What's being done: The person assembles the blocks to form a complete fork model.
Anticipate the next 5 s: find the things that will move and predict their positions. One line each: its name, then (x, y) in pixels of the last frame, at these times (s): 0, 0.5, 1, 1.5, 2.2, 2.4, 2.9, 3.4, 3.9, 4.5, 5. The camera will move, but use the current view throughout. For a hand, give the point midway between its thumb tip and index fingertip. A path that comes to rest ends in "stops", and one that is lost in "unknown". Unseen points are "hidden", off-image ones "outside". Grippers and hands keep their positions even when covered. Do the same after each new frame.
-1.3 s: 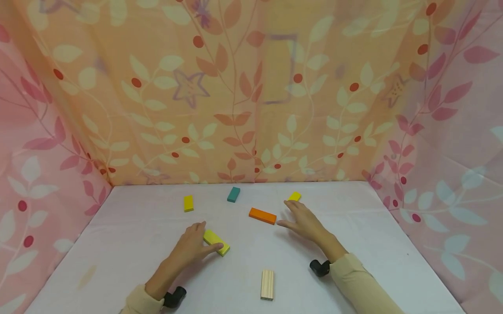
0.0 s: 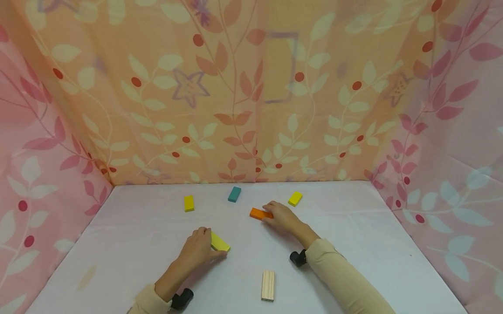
long yellow block: (218, 242) (218, 242) (218, 241) (219, 241) (218, 240) (219, 238) (229, 235) (240, 234) (249, 236) (255, 238) (257, 238)
left hand: (215, 246) (215, 247) (215, 246) (215, 246) (216, 244) (218, 242) (230, 237) (240, 236) (250, 238) (257, 239) (258, 240)

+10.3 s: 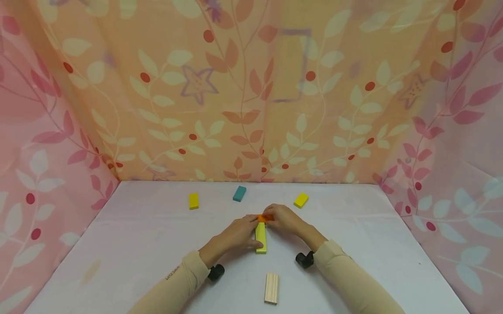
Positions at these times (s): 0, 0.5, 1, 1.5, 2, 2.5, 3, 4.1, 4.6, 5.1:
natural wood block: (271, 288) (271, 288) (271, 288) (271, 288) (272, 288) (272, 289) (271, 289) (271, 284) (268, 275) (264, 267)
right hand: (263, 222) (271, 236) (271, 257) (267, 286) (267, 296) (267, 296) (267, 296) (266, 291) (265, 281) (261, 273)

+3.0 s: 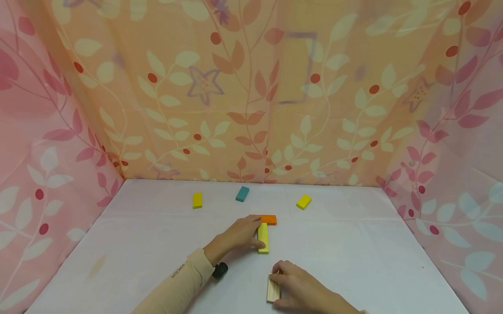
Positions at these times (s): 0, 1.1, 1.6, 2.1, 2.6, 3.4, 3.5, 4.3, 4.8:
natural wood block: (273, 289) (273, 283) (271, 274) (266, 267) stops
right hand: (269, 296) (268, 290) (267, 281) (264, 273) stops

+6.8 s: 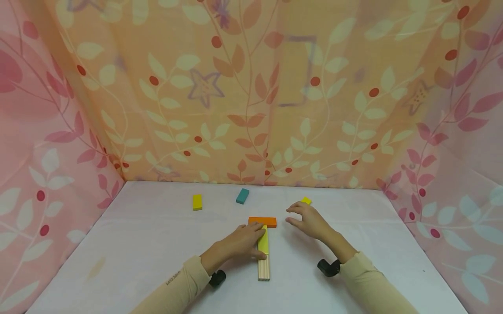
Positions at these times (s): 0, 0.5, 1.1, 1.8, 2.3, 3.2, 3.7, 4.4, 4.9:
right hand: (286, 217) (296, 208) (301, 205) (301, 206) (301, 206) (301, 207) (301, 207) (300, 207) (297, 203)

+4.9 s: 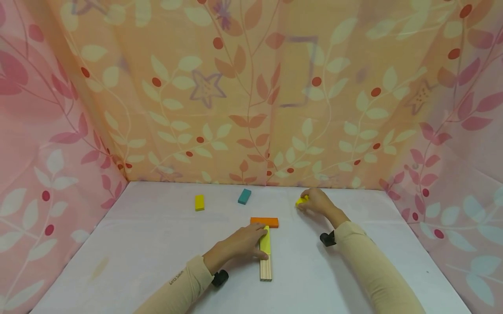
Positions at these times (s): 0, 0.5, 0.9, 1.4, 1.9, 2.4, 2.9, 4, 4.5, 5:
short yellow block: (302, 201) (296, 196) (290, 196) (283, 200) (278, 206) (276, 210) stops
right hand: (299, 203) (293, 199) (287, 198) (279, 203) (274, 210) (271, 213) (272, 213) (272, 214) (272, 215) (271, 211)

